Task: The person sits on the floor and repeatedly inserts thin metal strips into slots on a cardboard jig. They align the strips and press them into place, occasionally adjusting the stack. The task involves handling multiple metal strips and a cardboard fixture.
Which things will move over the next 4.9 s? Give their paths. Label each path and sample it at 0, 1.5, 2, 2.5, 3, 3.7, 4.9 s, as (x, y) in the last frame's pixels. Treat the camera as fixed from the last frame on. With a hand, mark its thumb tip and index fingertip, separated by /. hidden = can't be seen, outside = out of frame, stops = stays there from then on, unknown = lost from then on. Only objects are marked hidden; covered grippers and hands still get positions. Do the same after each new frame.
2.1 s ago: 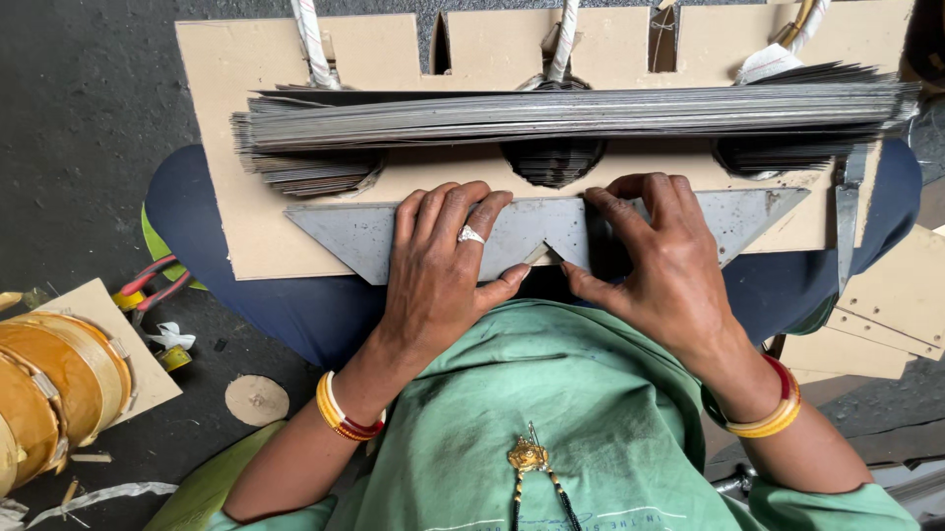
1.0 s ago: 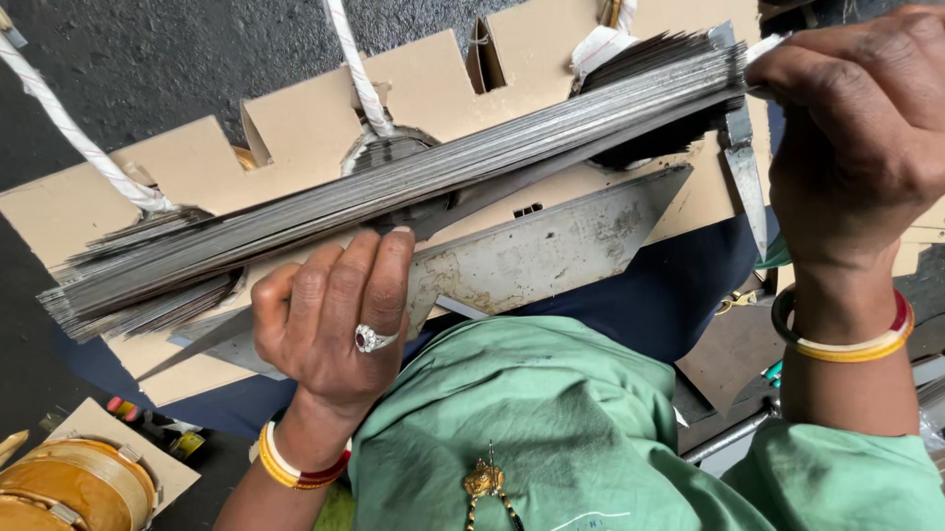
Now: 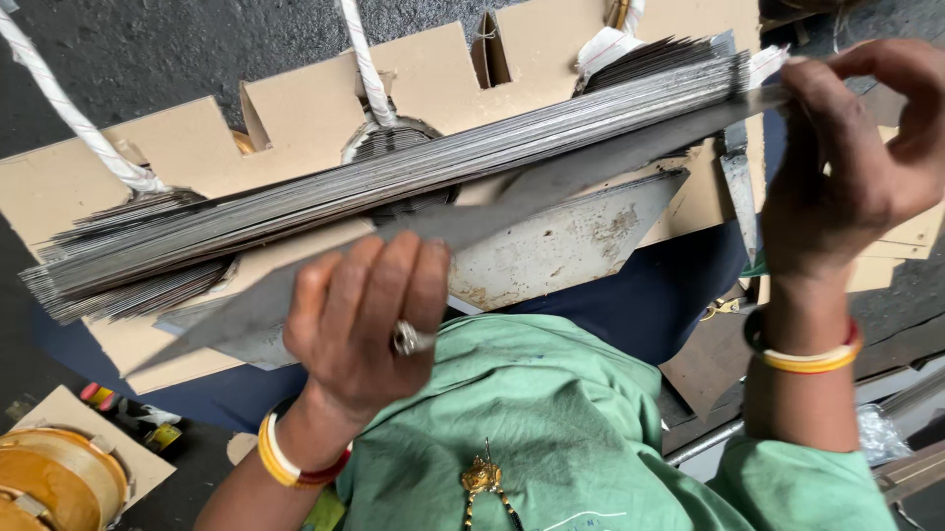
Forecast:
thin gray notched metal strip: (465, 223) (455, 196) (487, 186) (440, 182) (445, 177) (432, 174) hidden
left hand: (423, 250)/(431, 243) (410, 211)/(392, 218) (393, 210)/(418, 210) (372, 211)/(366, 199) (361, 194)/(356, 200) (238, 223)/(229, 246) (287, 246)/(273, 242)
right hand: (791, 93)/(826, 54) (704, 123)/(731, 114) (738, 120)/(808, 105) unknown

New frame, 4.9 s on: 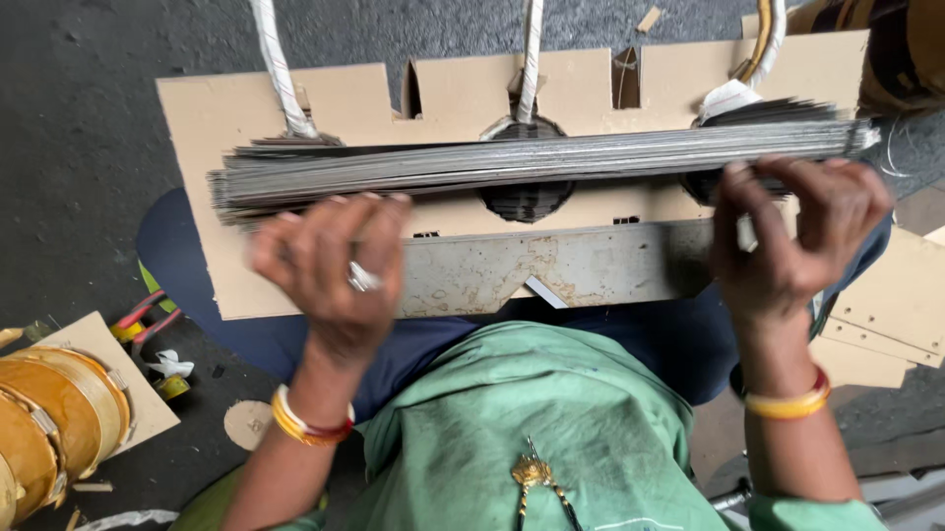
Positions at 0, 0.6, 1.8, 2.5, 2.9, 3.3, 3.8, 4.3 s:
rust-spotted notched metal strip: (532, 255) (527, 253) (487, 206) (501, 189) (508, 182) (505, 182) (510, 183) hidden
left hand: (412, 215)/(412, 206) (511, 296)/(490, 230) (190, 199)/(178, 211) (235, 212)/(223, 216) (244, 210)/(249, 227) (266, 191)/(280, 217) (280, 197)/(288, 206) (504, 306)/(479, 231)
right hand: (715, 194)/(722, 182) (545, 299)/(569, 225) (610, 221)/(592, 214) (621, 181)/(633, 183) (636, 175)/(632, 183) (649, 175)/(635, 169) (647, 168)/(635, 163) (541, 302)/(560, 230)

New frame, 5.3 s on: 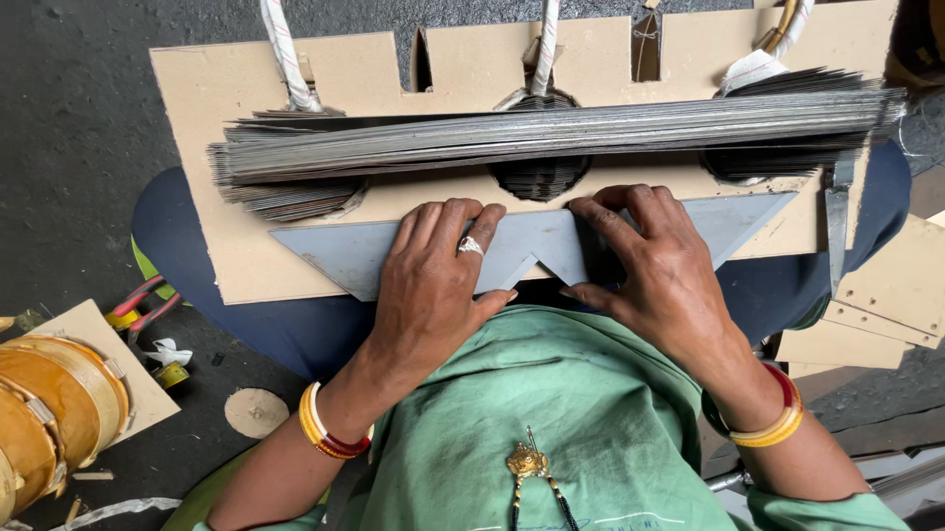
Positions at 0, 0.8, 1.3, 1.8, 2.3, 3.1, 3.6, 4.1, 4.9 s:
thin blue-gray notched metal strip: (534, 233) (535, 233) (536, 233) (536, 235) (535, 234) (556, 244) (598, 181) (599, 177) (604, 172)
left hand: (510, 298)/(498, 207) (516, 288)/(496, 207) (514, 282)/(492, 210) (516, 284)/(492, 214) (516, 286)/(496, 207) (511, 258)/(522, 243) (565, 183)/(587, 167) (560, 164)/(596, 156) (568, 170)/(601, 157)
right hand: (575, 297)/(576, 202) (553, 280)/(576, 200) (552, 285)/(576, 202) (550, 282)/(575, 205) (558, 286)/(579, 201) (813, 224)/(803, 225) (930, 152)/(931, 144) outside outside

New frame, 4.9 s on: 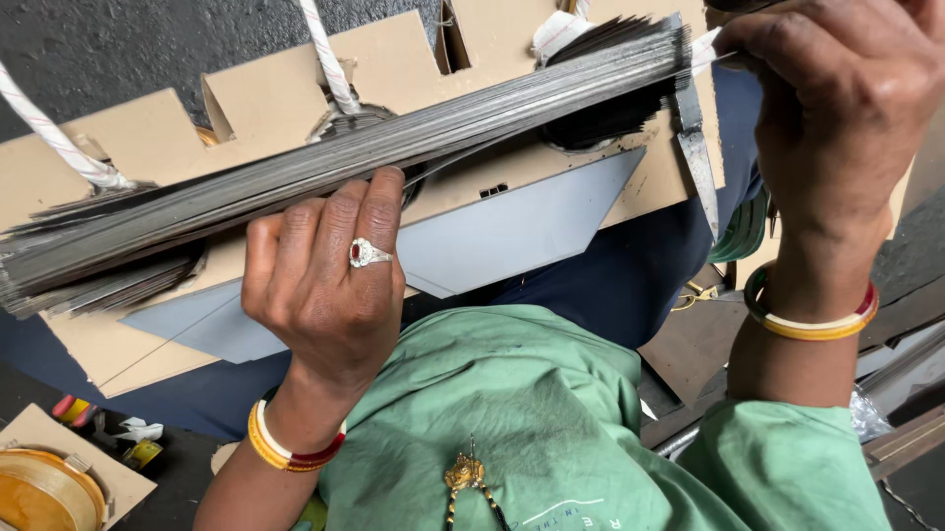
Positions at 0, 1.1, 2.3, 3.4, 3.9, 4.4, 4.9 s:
thin blue-gray notched metal strip: (428, 173) (424, 180) (454, 162) (452, 130) (440, 140) (426, 151) (412, 163)
left hand: (367, 187)/(388, 168) (364, 191)/(374, 181) (383, 196)/(401, 164) (367, 166)/(382, 124) unknown
right hand: (785, 53)/(793, 15) (734, 69)/(733, 33) (773, 61)/(753, 57) (718, 67)/(716, 4) (716, 45)/(700, 37) (711, 41)/(714, 26) (743, 36)/(737, 31)

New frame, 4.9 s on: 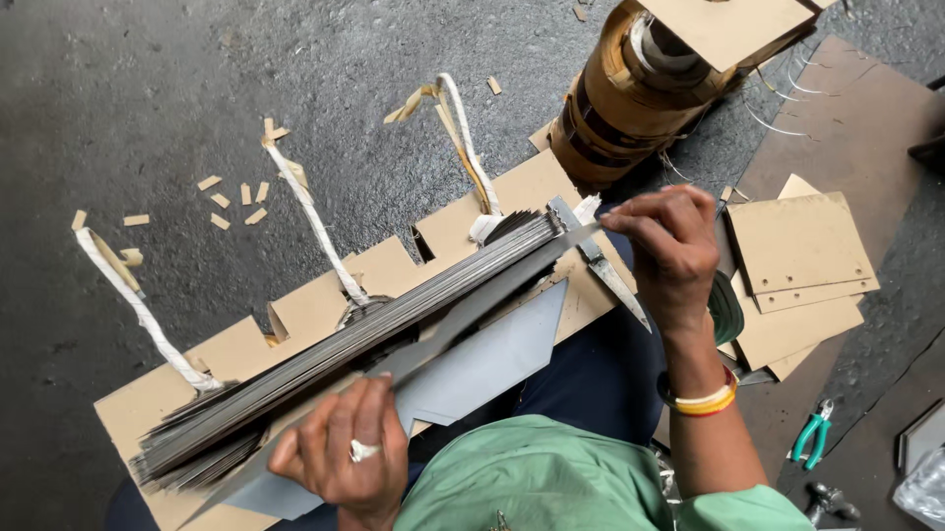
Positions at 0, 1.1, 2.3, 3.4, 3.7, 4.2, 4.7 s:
thin blue-gray notched metal strip: (421, 351) (382, 348) (395, 338) (408, 350) (400, 342) (383, 341) (379, 346)
left hand: (377, 378)/(380, 379) (331, 402)/(320, 404) (364, 366)/(350, 371) (385, 373)/(375, 372) (373, 367)/(365, 366) (333, 366)/(319, 365) (320, 368)/(313, 373)
right hand: (617, 219)/(610, 220) (574, 248)/(587, 222) (554, 249)/(565, 241) (560, 251)/(570, 245) (553, 250)/(570, 236) (600, 227)/(590, 221) (583, 233)/(569, 231)

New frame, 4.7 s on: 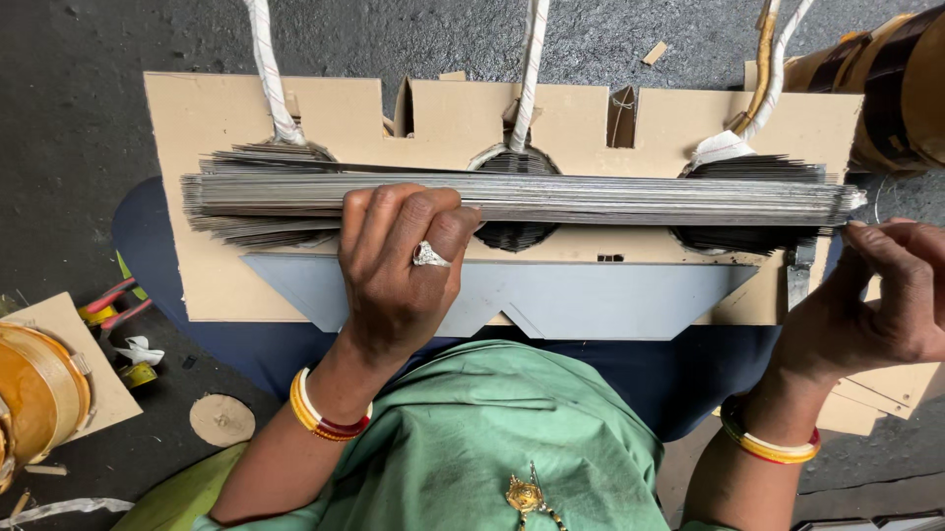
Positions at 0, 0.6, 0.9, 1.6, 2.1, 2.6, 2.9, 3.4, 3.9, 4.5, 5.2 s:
thin blue-gray notched metal strip: (532, 221) (513, 218) (511, 217) (510, 218) (509, 217) hidden hidden hidden hidden hidden hidden
thin blue-gray notched metal strip: (503, 285) (503, 285) (503, 285) (503, 285) (503, 285) (503, 285) (513, 291) (525, 340) (499, 288) (478, 231) (500, 227)
left hand: (468, 211)/(468, 215) (393, 206)/(397, 223) (381, 205)/(376, 226) (356, 206)/(372, 220) (361, 221)/(375, 229) (495, 345)/(479, 266) (495, 339)/(476, 266) (484, 339)/(478, 319) (214, 276)/(215, 280) (131, 212)/(117, 230) (190, 231)/(208, 237)
right hand: (857, 238)/(859, 228) (778, 231)/(782, 231) (748, 222)/(755, 231) (727, 223)/(742, 227) (736, 224)/(730, 233) (540, 339)/(566, 267) (534, 337)/(564, 267) (548, 348)/(596, 320) (584, 304)/(575, 292) (550, 246)/(543, 230) (601, 221)/(602, 232)

